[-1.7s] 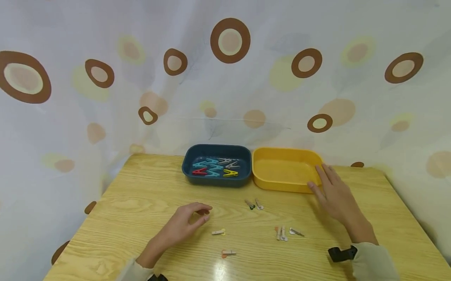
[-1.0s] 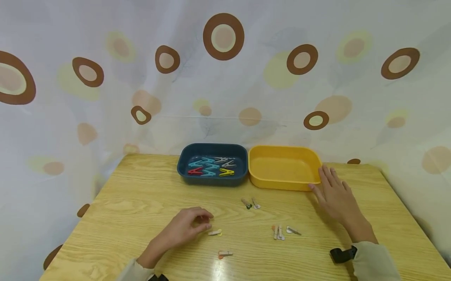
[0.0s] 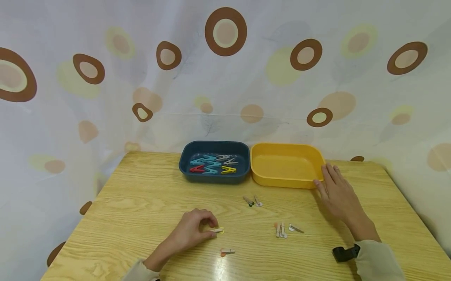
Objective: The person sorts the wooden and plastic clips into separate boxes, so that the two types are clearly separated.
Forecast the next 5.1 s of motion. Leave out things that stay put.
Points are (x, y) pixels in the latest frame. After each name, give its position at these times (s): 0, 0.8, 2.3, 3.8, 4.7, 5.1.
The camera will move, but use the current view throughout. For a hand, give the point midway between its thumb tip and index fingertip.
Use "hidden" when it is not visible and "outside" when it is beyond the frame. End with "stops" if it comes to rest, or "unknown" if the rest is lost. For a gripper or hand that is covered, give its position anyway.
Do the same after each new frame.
wooden clip with yellow decoration: (218, 229) (217, 231) (233, 198) (269, 159) (286, 160) (296, 162)
left hand: (223, 228) (222, 228) (236, 196) (271, 160) (286, 159) (297, 162)

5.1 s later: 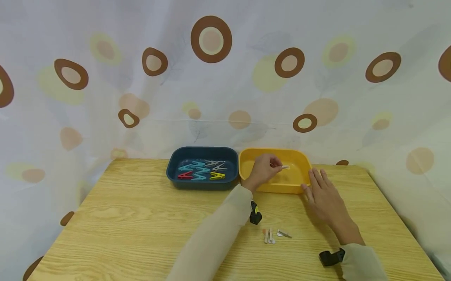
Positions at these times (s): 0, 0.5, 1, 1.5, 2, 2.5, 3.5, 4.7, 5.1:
wooden clip with yellow decoration: (283, 167) (288, 170) (281, 177) stops
left hand: (285, 167) (289, 170) (288, 167) (288, 166) (282, 174) (264, 187) (241, 192) (240, 202) (239, 205)

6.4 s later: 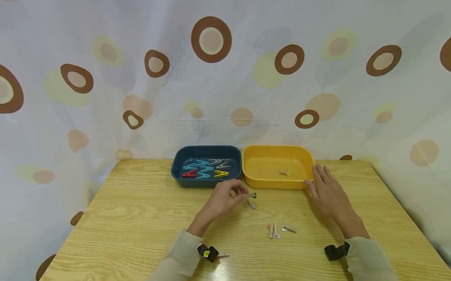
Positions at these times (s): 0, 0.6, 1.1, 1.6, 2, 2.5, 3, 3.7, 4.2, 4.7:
wooden clip with dark green decoration: (251, 195) (260, 176) (268, 162) (274, 158) (279, 157) (286, 156) (287, 158) (286, 167) stops
left hand: (252, 193) (262, 175) (269, 162) (275, 158) (280, 157) (287, 156) (289, 158) (288, 156) (284, 160) (276, 169)

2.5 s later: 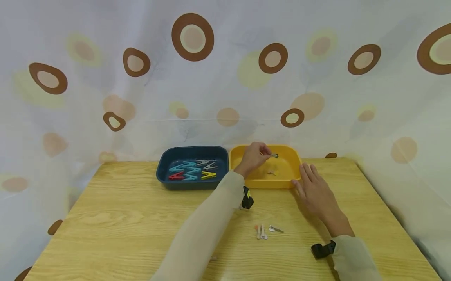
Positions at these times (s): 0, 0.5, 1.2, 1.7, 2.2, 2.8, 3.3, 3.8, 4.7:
wooden clip with dark green decoration: (273, 155) (274, 157) (273, 166) stops
left hand: (274, 155) (276, 157) (275, 155) (271, 159) (263, 169) (246, 180) (242, 189) (237, 195) (240, 204)

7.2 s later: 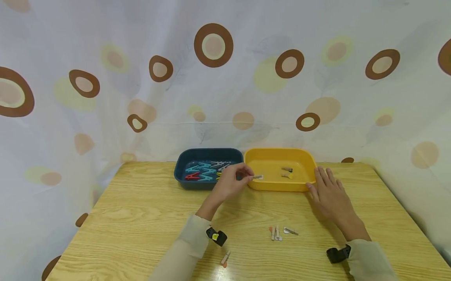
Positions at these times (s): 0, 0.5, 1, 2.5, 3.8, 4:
wooden clip with white decoration: (257, 177) (263, 166) (273, 161) (273, 165) stops
left hand: (257, 176) (264, 166) (274, 161) (275, 157) (263, 168) (259, 178)

